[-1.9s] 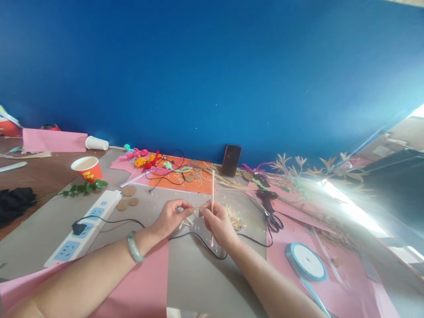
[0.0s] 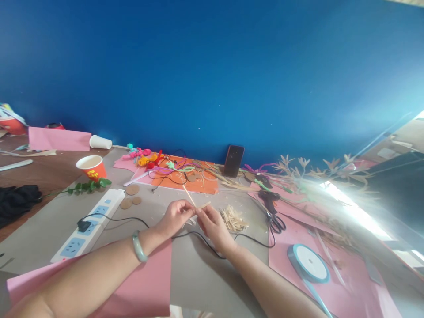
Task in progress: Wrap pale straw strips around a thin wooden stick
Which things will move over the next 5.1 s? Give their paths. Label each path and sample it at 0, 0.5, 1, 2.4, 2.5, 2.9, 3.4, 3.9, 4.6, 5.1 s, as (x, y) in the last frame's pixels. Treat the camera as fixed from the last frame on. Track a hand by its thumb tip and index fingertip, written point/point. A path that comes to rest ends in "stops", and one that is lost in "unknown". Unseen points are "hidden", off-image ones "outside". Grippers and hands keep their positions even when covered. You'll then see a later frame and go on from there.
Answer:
thin wooden stick: (201, 216) (203, 218) (223, 206) (212, 208) (225, 201) (202, 216) (217, 210) (203, 217) (202, 217) (212, 213)
right hand: (198, 206)/(201, 217) (200, 207)/(206, 215) (217, 195)/(218, 204) (212, 200)/(216, 208) (220, 194)/(221, 203) (198, 207)/(203, 217) (212, 197)/(214, 210) (201, 204)/(207, 217) (197, 206)/(200, 223) (208, 199)/(208, 216)

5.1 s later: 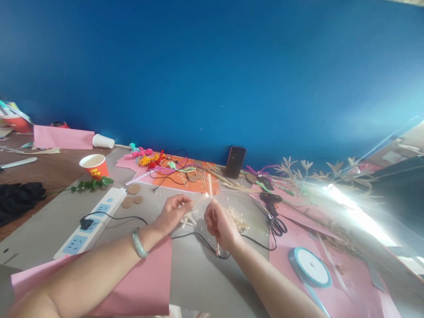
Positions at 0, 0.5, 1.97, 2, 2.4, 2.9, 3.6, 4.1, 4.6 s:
pale straw strip: (200, 200) (201, 208) stops
left hand: (195, 203)/(193, 207) (198, 208)/(196, 212) (196, 206)/(197, 205) (197, 208)/(197, 206) (197, 209)/(197, 208) (199, 210)/(197, 216) (198, 207)/(197, 215) (200, 210)/(197, 214) (199, 210)/(196, 211)
right hand: (209, 200)/(208, 216) (206, 201)/(209, 206) (204, 201)/(206, 210) (205, 201)/(206, 210) (208, 200)/(209, 210) (202, 205)/(205, 212) (206, 202)/(205, 213) (202, 207)/(203, 210) (203, 205)/(201, 211)

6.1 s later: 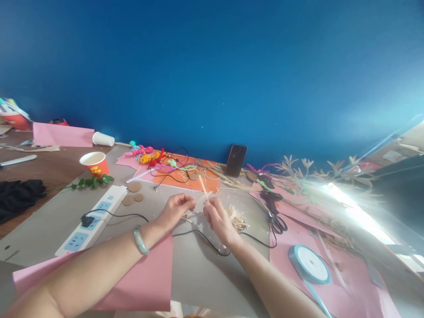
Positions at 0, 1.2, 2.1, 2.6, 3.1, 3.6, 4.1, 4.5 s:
thin wooden stick: (210, 209) (207, 215) (219, 208) (204, 217) (217, 210) (206, 215) (224, 205) (223, 205)
right hand: (207, 201)/(206, 209) (207, 202)/(207, 212) (217, 199)/(219, 208) (201, 204)/(203, 221) (216, 195)/(217, 208) (198, 206)/(203, 221) (222, 191)/(221, 206) (211, 199)/(213, 208)

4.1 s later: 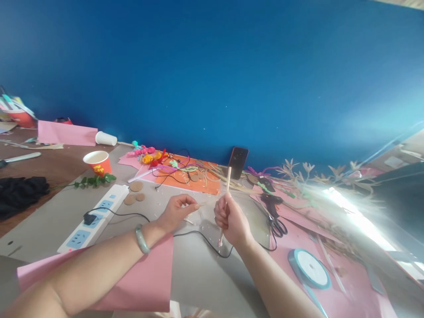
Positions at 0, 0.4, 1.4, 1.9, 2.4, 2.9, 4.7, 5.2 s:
left hand: (199, 206)/(196, 207) (199, 206)/(197, 209) (199, 206)/(198, 212) (194, 197)/(192, 204) (197, 201)/(195, 204) (194, 200)/(193, 202) (188, 206)/(189, 210) (202, 210)/(199, 213)
right hand: (223, 193)/(222, 208) (212, 200)/(213, 209) (207, 204)/(207, 214) (215, 200)/(215, 210) (210, 202)/(212, 213) (211, 202)/(211, 209) unknown

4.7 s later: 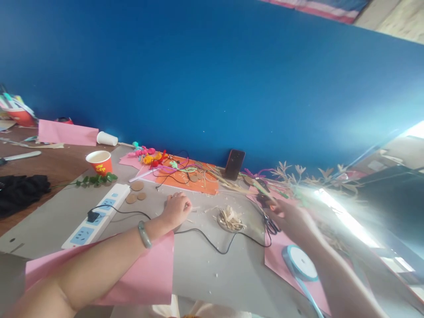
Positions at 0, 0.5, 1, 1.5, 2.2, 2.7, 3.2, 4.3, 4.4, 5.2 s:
thin wooden stick: hidden (222, 210) (226, 213) (223, 211) (225, 211) (221, 213) (207, 219) (207, 220) (209, 221) (216, 218)
pale straw strip: (194, 209) (203, 208) (205, 210) (204, 212) (206, 212) (206, 210) (205, 210) (207, 210) (207, 210) (205, 205)
left hand: (188, 205)/(189, 209) (202, 208)/(199, 211) (203, 207)/(201, 216) (204, 209)/(201, 214) (204, 211)/(202, 216) (201, 208)/(199, 213) (200, 208)/(199, 215) (200, 211)/(200, 220) (201, 212)/(201, 220) (200, 205)/(199, 212)

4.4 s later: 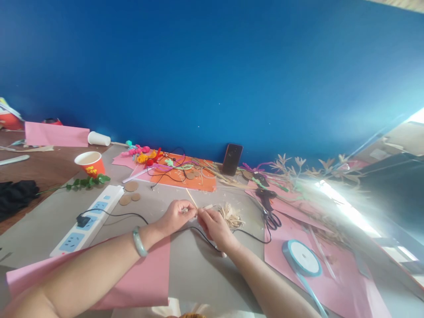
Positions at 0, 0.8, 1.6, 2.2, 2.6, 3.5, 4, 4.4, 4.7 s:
thin wooden stick: (205, 220) (212, 216) (209, 216) (210, 216) (212, 216) (205, 219) (203, 220) (206, 218) (211, 212)
pale straw strip: (203, 208) (200, 203) (199, 211) (199, 212) (200, 208) (195, 201) (200, 201) stops
left hand: (197, 210)/(197, 218) (196, 204)/(195, 210) (197, 210)/(196, 214) (197, 211)/(195, 213) (197, 207)/(195, 211) (193, 201)/(192, 204) (195, 205)/(196, 206) stops
right hand: (199, 207)/(200, 222) (209, 203)/(207, 210) (201, 209)/(205, 215) (202, 208)/(206, 214) (207, 204)/(207, 213) (201, 209)/(197, 204) (199, 210)/(195, 205) (201, 210)/(195, 205) (207, 207)/(201, 200)

